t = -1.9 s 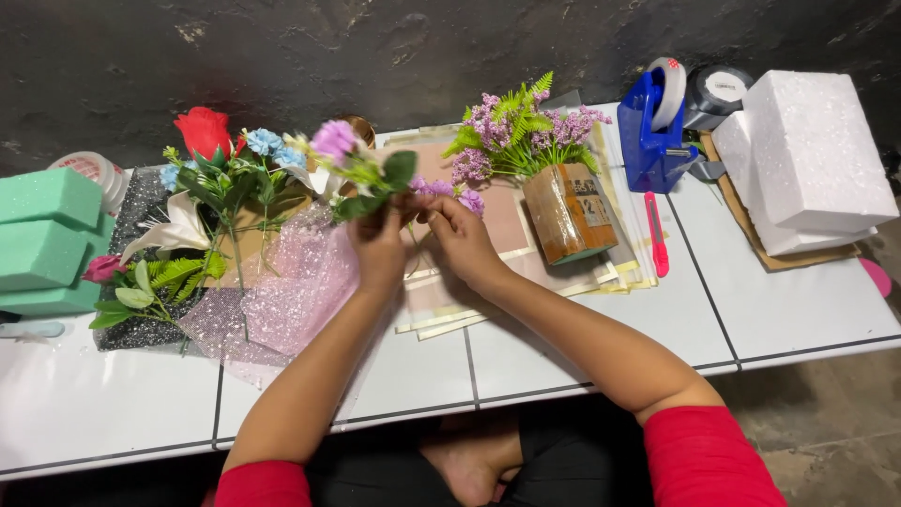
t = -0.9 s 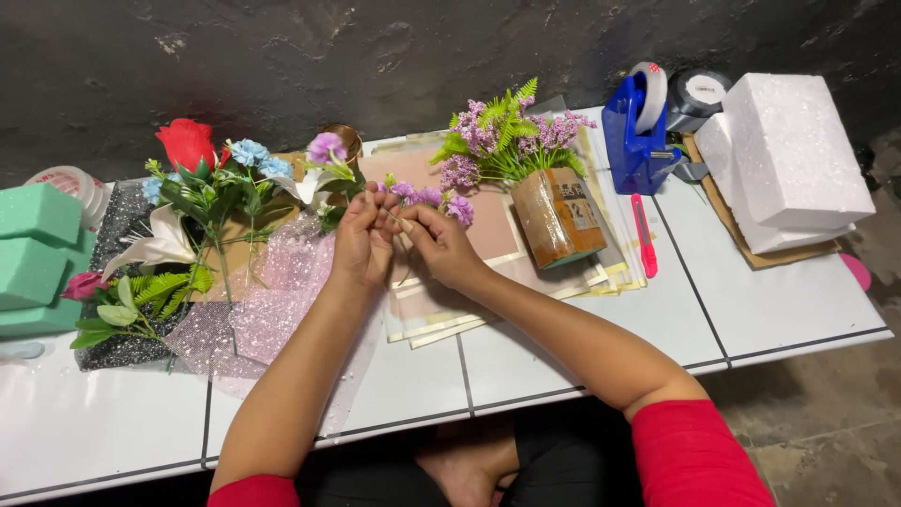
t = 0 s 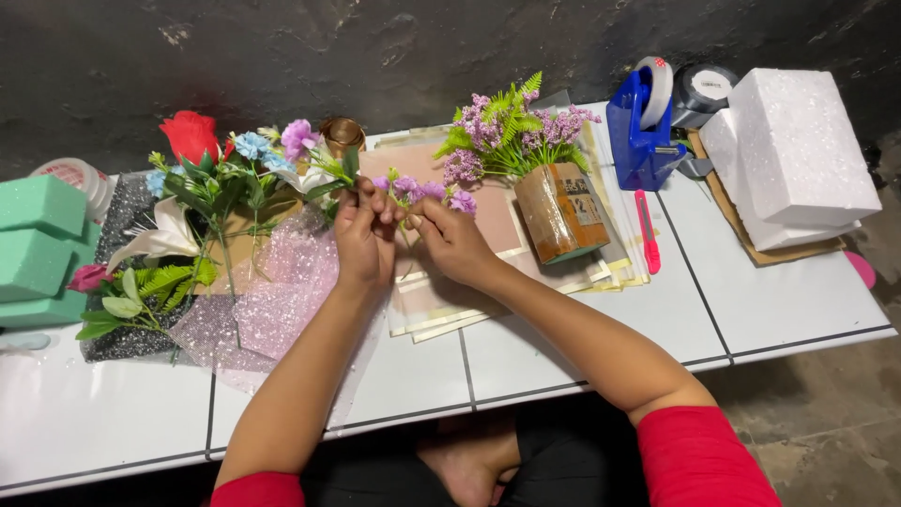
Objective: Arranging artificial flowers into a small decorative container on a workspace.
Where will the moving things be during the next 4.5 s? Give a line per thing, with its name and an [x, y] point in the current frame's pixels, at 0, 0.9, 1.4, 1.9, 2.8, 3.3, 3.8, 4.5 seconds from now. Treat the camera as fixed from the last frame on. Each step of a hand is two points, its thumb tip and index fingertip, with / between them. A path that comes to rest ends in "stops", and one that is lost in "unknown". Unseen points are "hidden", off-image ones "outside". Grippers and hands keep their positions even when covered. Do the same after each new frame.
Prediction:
purple carnation stem with dark leaves: [321, 159] [354, 182] [395, 174] [368, 162] [320, 161] [377, 146] [379, 153] [368, 160]
left hand: [375, 195]/[374, 192] [392, 201]/[404, 202] [409, 215]/[421, 223] [385, 201]/[399, 204] [360, 201]/[368, 194] [387, 186]/[391, 184] [383, 191]/[386, 188] [399, 201]/[405, 194]
right hand: [416, 220]/[407, 223] [438, 182]/[434, 194] [488, 145]/[481, 158] [471, 156]/[463, 164] [424, 160]/[434, 154] [324, 213]/[324, 205] [300, 236]/[269, 230] [642, 227]/[658, 227]

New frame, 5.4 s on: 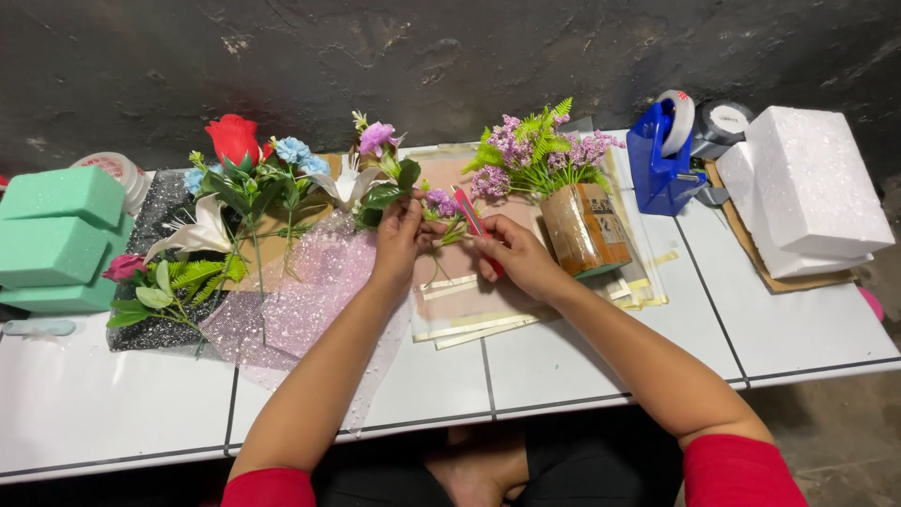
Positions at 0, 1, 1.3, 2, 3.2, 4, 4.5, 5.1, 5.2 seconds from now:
purple carnation stem with dark leaves: [386, 161] [418, 169] [430, 172] [463, 173] [428, 220] [442, 180] [478, 202] [604, 141] [614, 130]
pink utility knife: [477, 232] [478, 236] [477, 236] [477, 226] [495, 206] [679, 224] [701, 250] stops
left hand: [416, 202]/[424, 198] [436, 217]/[437, 205] [439, 219]/[440, 206] [449, 219]/[447, 201] [438, 219]/[440, 215] [455, 224]/[462, 217] [468, 236]/[480, 233] [564, 246]/[522, 230] [588, 232]/[521, 219]
right hand: [479, 240]/[472, 234] [492, 243]/[502, 238] [488, 244]/[498, 241] [486, 239]/[501, 240] [499, 223]/[499, 218] [686, 238]/[687, 228] [507, 239]/[502, 205] [577, 169]/[588, 168] [592, 163]/[604, 157]

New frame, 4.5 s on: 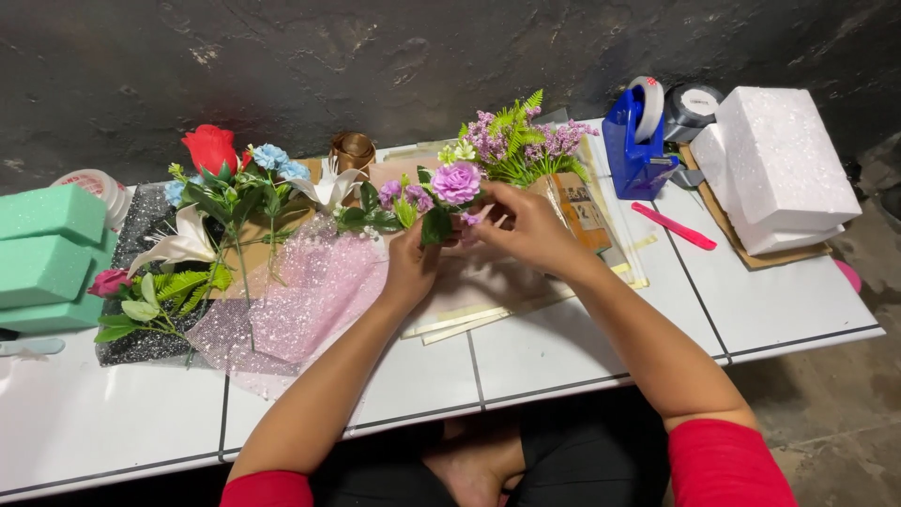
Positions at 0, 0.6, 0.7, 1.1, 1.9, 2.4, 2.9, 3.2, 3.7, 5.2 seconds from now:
purple carnation stem with dark leaves: [450, 194] [569, 126] [578, 115] [630, 93] [511, 198] [515, 212] [505, 206] [497, 223] [518, 205] [516, 214]
cardboard pot with lilac sprays and ferns: [560, 189] [560, 189] [551, 200] [558, 194] [468, 187] [467, 193] [467, 194] [470, 191] [476, 191] [476, 196]
left hand: [444, 229]/[455, 225] [538, 233]/[499, 220] [560, 217]/[498, 209] [568, 226]/[507, 174] [481, 268]/[452, 210] [471, 268]/[452, 217] [477, 271]/[457, 227] [482, 266]/[459, 232] [463, 263]/[455, 247] [472, 274]/[459, 241]
right hand: [481, 229]/[474, 195] [545, 156]/[557, 154] [560, 149]/[571, 143] [613, 121]/[620, 126] [530, 210]/[532, 205] [537, 213]/[528, 211] [536, 212]/[523, 204] [518, 225]/[503, 206] [526, 221]/[516, 222] [515, 217]/[519, 228]

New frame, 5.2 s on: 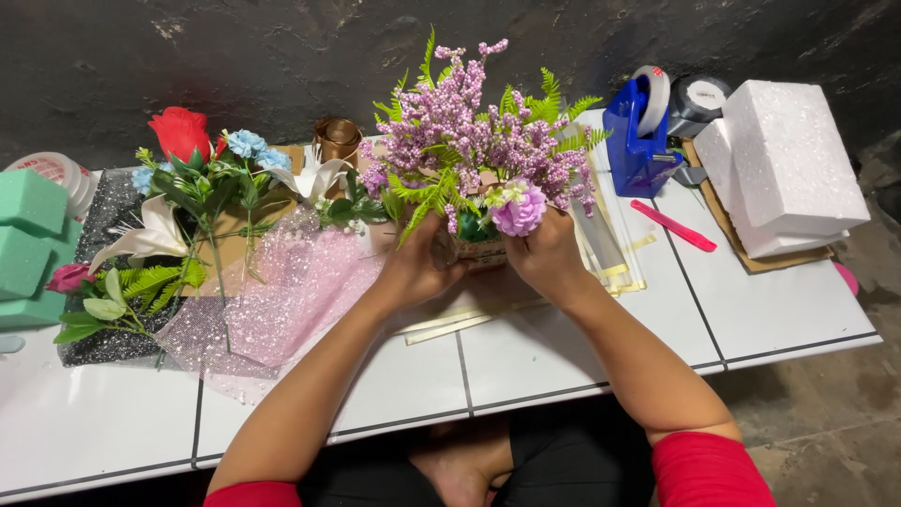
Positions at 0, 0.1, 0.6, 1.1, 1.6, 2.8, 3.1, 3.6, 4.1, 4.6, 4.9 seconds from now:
purple carnation stem with dark leaves: [512, 211] [517, 207] [526, 220] [551, 217] [523, 227] [478, 218] [453, 218] [455, 226] [464, 227] [457, 228] [450, 202]
cardboard pot with lilac sprays and ferns: [470, 190] [470, 188] [478, 192] [481, 187] [479, 188] [479, 177] [480, 173] [479, 175] [485, 176] [485, 175] [477, 166]
left hand: [464, 272]/[450, 236] [461, 272]/[452, 231] [473, 270]/[454, 213] [469, 272]/[454, 207] [472, 269]/[455, 211] [484, 272]/[452, 198] [480, 273]/[461, 200] [472, 268]/[468, 212] [485, 267]/[481, 216] [475, 263]/[475, 244] [468, 251]/[450, 199]
right hand: [511, 213]/[516, 226] [515, 216]/[520, 229] [518, 217]/[506, 223] [547, 223]/[532, 231] [511, 213]/[491, 209] [481, 214]/[479, 214] [469, 217]/[471, 223] [475, 224]/[481, 228] [481, 219]/[479, 222] [476, 223]/[487, 223] [467, 218]/[477, 189]

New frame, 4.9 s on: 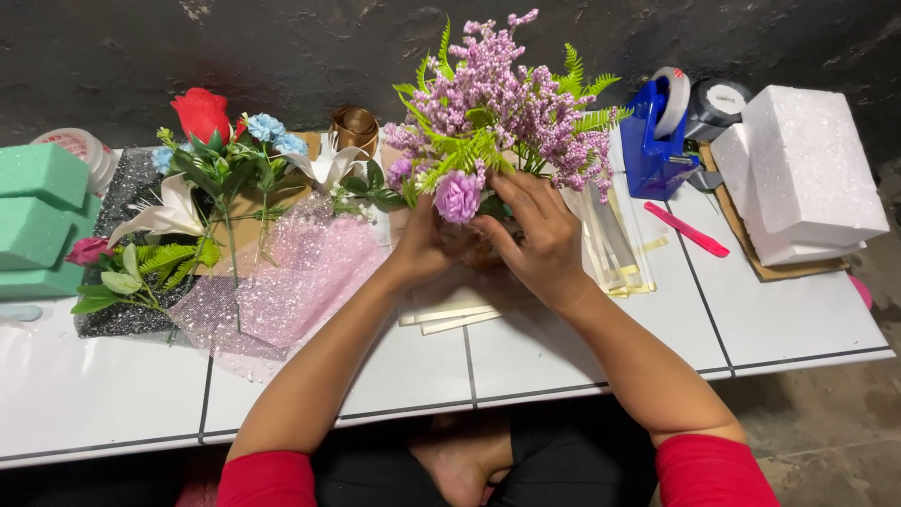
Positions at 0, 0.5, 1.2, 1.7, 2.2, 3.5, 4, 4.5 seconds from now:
purple carnation stem with dark leaves: [462, 199] [288, 120] [274, 122] [335, 157] [389, 170] [402, 217] stops
cardboard pot with lilac sprays and ferns: [490, 163] [372, 131] [352, 137] [403, 171] [442, 171] [434, 165] [437, 166] [441, 169]
purple two-blossom sprig: hidden [448, 200] [483, 175] [497, 189] [577, 129] [465, 186] [469, 193] [472, 185]
left hand: [477, 248]/[462, 196] [366, 171]/[293, 110] [347, 181]/[261, 130] [403, 213]/[336, 154] [435, 227]/[393, 170] [446, 216]/[434, 205] [450, 217]/[437, 207] [438, 210]/[424, 197]
right hand: [479, 214]/[490, 186] [468, 214]/[464, 209] [502, 184]/[502, 175] [494, 216]/[509, 224] [550, 184]/[568, 176] [458, 182]/[473, 180] [461, 206]/[474, 209] [468, 194]/[483, 205]

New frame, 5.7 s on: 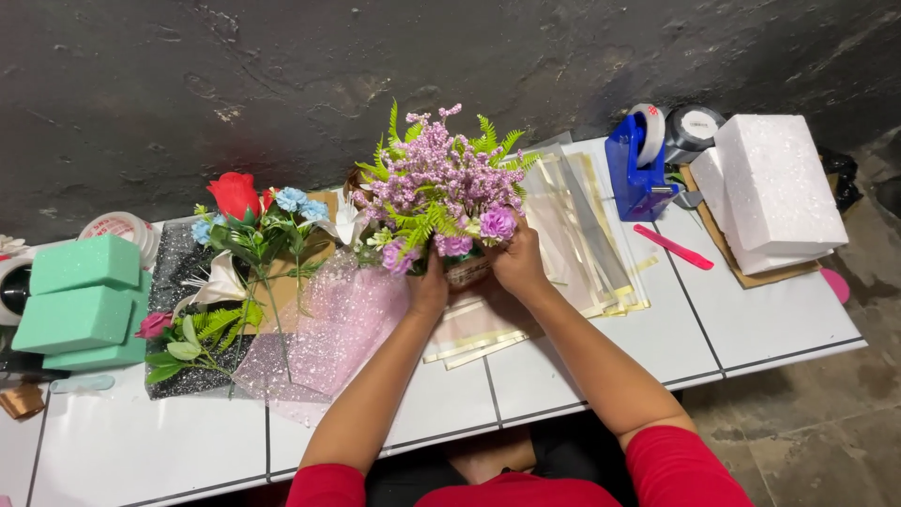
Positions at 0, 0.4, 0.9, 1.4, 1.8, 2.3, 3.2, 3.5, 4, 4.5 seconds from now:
purple carnation stem with dark leaves: [401, 256] [420, 266] [394, 258] [257, 236] [280, 234] [359, 215] [411, 243] stops
cardboard pot with lilac sprays and ferns: [450, 225] [453, 226] [443, 218] [337, 197] [355, 205] [427, 204] [454, 219] stops
purple two-blossom sprig: [479, 234] [478, 234] [451, 230] [300, 188] [330, 189] [413, 186] [467, 215] [462, 210] stops
purple two-blossom sprig: hidden hidden hidden [413, 223] [416, 220] [512, 179] [532, 200] [524, 211] [523, 222] [517, 218]
left hand: [430, 251]/[440, 245] [449, 250]/[439, 236] [447, 240]/[425, 230] [334, 195]/[289, 189] [352, 202]/[303, 192] [435, 212]/[400, 195] [464, 232]/[439, 211] [461, 236]/[436, 217] [453, 234]/[435, 214] [453, 237]/[434, 221]
right hand: [468, 234]/[477, 230] [472, 232]/[478, 226] [480, 226]/[485, 218] [453, 241]/[452, 240] [427, 241]/[435, 242] [497, 201]/[494, 200] [513, 212]/[510, 225] [516, 208]/[514, 210] [506, 215]/[501, 202] [507, 230]/[513, 239]

